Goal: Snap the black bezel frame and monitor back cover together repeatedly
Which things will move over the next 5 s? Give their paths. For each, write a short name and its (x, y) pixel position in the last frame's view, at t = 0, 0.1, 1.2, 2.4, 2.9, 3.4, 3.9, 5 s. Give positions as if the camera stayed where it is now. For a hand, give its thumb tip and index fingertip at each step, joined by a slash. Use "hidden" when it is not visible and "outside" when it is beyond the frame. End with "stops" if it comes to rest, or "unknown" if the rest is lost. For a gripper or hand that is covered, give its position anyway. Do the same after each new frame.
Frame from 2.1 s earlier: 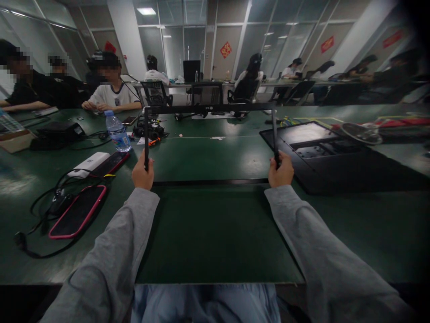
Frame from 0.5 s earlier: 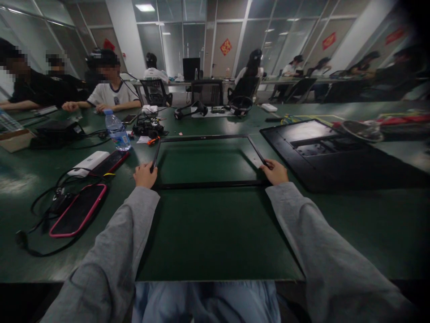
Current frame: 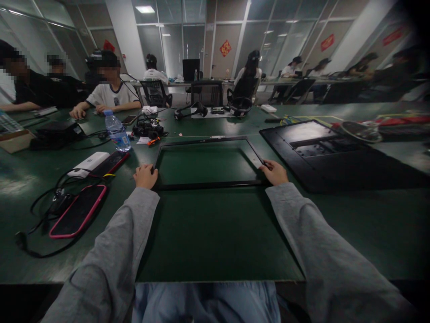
black bezel frame: (208, 162) (208, 162) (209, 162) (213, 161) (214, 160) (215, 160) (216, 158) (226, 148)
left hand: (156, 170)/(155, 166) (156, 170)/(156, 166) (161, 169)/(163, 166) (180, 180)/(177, 175) (180, 181)/(174, 178) (180, 179)/(174, 176) (181, 178)/(175, 176) (180, 172)/(174, 172)
right hand: (260, 167)/(262, 161) (260, 167)/(261, 162) (262, 165)/(261, 160) (266, 166)/(267, 162) (266, 166)/(267, 162) (269, 158)/(267, 162) (286, 153)/(271, 159) (289, 173)/(292, 170)

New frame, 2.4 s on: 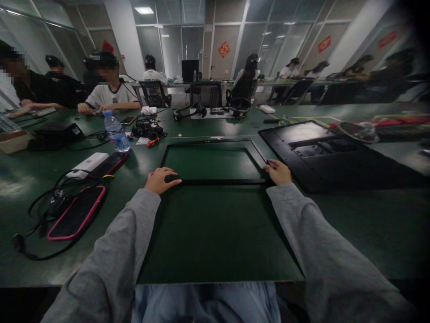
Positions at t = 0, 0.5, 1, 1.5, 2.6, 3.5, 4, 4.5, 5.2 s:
black bezel frame: (212, 161) (213, 160) (214, 160) (216, 159) (226, 148) (228, 122) (220, 115) (215, 112) (219, 131)
black monitor back cover: (325, 153) (325, 153) (325, 153) (325, 153) (327, 151) hidden hidden hidden (209, 160)
left hand: (180, 180)/(176, 176) (180, 181)/(174, 179) (180, 179)/(174, 176) (181, 178)/(175, 176) (180, 172)/(174, 172) (175, 165)/(170, 166) (172, 162)/(168, 164) (167, 160)/(163, 162) (172, 166)/(167, 165)
right hand: (266, 167)/(266, 162) (266, 167)/(266, 163) (269, 159)/(266, 162) (285, 153)/(270, 159) (288, 173)/(291, 170) unknown

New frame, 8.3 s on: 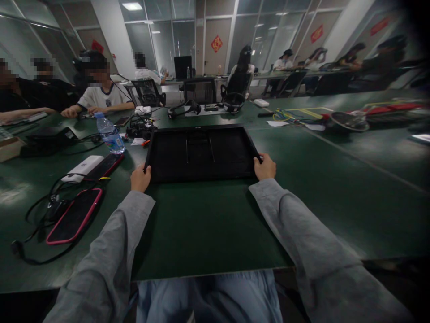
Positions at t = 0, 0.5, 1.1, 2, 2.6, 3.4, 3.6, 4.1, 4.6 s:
left hand: (149, 167)/(147, 163) (150, 168)/(148, 164) (149, 166)/(147, 167) (152, 166)/(143, 155) (161, 170)/(156, 156) (159, 168)/(152, 155) (155, 167)/(147, 155) (151, 169)/(144, 162) (148, 168)/(145, 162)

